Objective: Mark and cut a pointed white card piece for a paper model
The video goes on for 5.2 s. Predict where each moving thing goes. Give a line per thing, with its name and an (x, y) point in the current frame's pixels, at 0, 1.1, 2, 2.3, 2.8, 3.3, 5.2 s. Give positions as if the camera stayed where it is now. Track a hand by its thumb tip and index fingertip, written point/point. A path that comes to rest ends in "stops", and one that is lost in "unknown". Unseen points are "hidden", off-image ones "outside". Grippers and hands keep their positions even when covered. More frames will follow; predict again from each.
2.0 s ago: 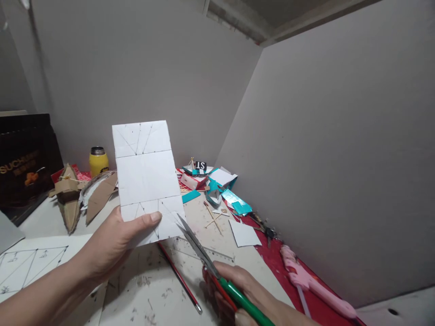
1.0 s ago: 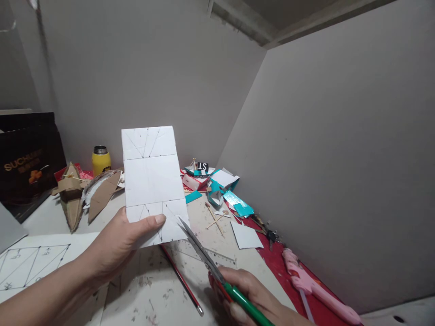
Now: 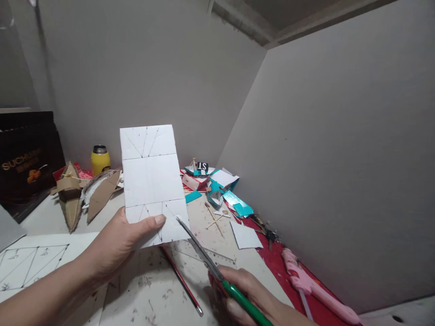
white card with drawn lines and teal back: (153, 184) (160, 193) (163, 197) (163, 196) (161, 199) (164, 204) (137, 178)
scissors with green and orange handles: (219, 276) (217, 277) (219, 279) (220, 277) (217, 279) (219, 282) (231, 269)
left hand: (165, 213)/(162, 189) (171, 222)/(167, 195) (174, 227)/(175, 207) (175, 227)/(177, 207) (173, 218)/(172, 204) (175, 223)/(176, 206) (155, 194)/(153, 177)
right hand: (230, 308)/(209, 282) (226, 309)/(208, 276) (226, 305)/(218, 309) (222, 298)/(222, 308) (223, 307)/(211, 298) (219, 303)/(217, 312) (242, 297)/(220, 272)

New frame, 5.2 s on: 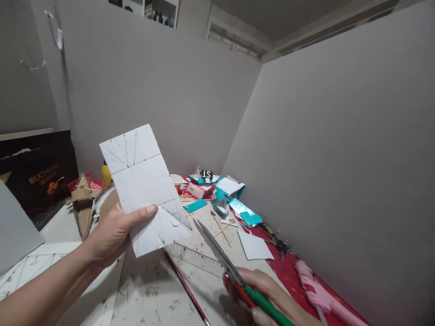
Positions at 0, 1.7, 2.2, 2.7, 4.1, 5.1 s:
white card with drawn lines and teal back: (144, 188) hidden hidden (137, 198) hidden (149, 213)
scissors with green and orange handles: (237, 279) (227, 289) (226, 288) (227, 291) (224, 290) (223, 292)
right hand: (248, 308)/(227, 283) (230, 322)/(220, 303) outside/(222, 307) (236, 322)/(216, 295) (231, 319)/(223, 313) (228, 320)/(215, 305)

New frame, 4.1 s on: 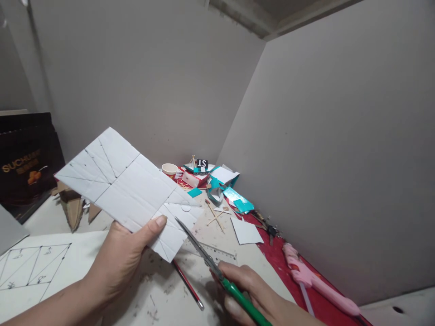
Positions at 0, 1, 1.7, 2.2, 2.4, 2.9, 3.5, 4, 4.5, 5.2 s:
white card with drawn lines and teal back: hidden (141, 203) (145, 205) (151, 215) (152, 217) (154, 216) (152, 216) (156, 222) (160, 226) (170, 241)
scissors with green and orange handles: (217, 274) (216, 276) (218, 278) (217, 280) (217, 280) (218, 280) (218, 278) (220, 283) (224, 288) (237, 278)
right hand: (224, 301)/(217, 295) (221, 303)/(209, 288) (217, 305)/(218, 309) (217, 305)/(212, 305) (215, 303)/(215, 303) (218, 302)/(219, 303) (218, 302)/(218, 301) (217, 303)/(216, 296) (221, 312)/(217, 298) (233, 294)/(239, 292)

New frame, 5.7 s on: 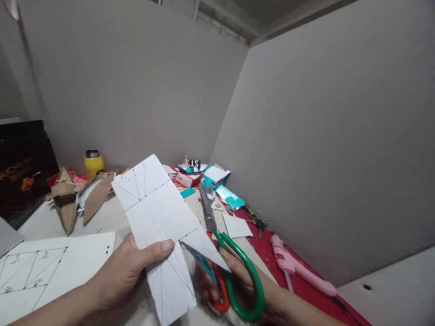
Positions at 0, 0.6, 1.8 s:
white card with drawn lines and teal back: (162, 231) (150, 211) (211, 292)
scissors with green and orange handles: (217, 246) (235, 222) (234, 231)
left hand: (172, 241)/(180, 227) (166, 229)/(166, 227) (168, 249)/(178, 248)
right hand: (216, 246)/(205, 268) (218, 239)/(223, 239) (223, 248)/(222, 252)

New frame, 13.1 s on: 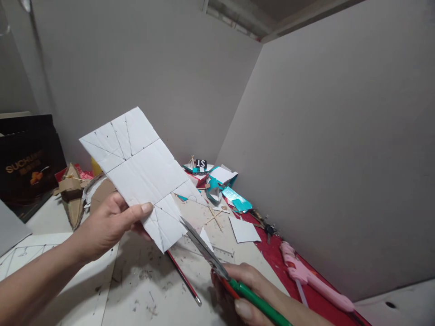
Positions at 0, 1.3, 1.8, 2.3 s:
white card with drawn lines and teal back: (143, 177) (132, 188) stops
left hand: (154, 205)/(161, 205) (177, 232)/(177, 234) stops
right hand: (233, 301)/(218, 285) (239, 319)/(218, 309) (224, 314)/(217, 310) (229, 314)/(216, 306)

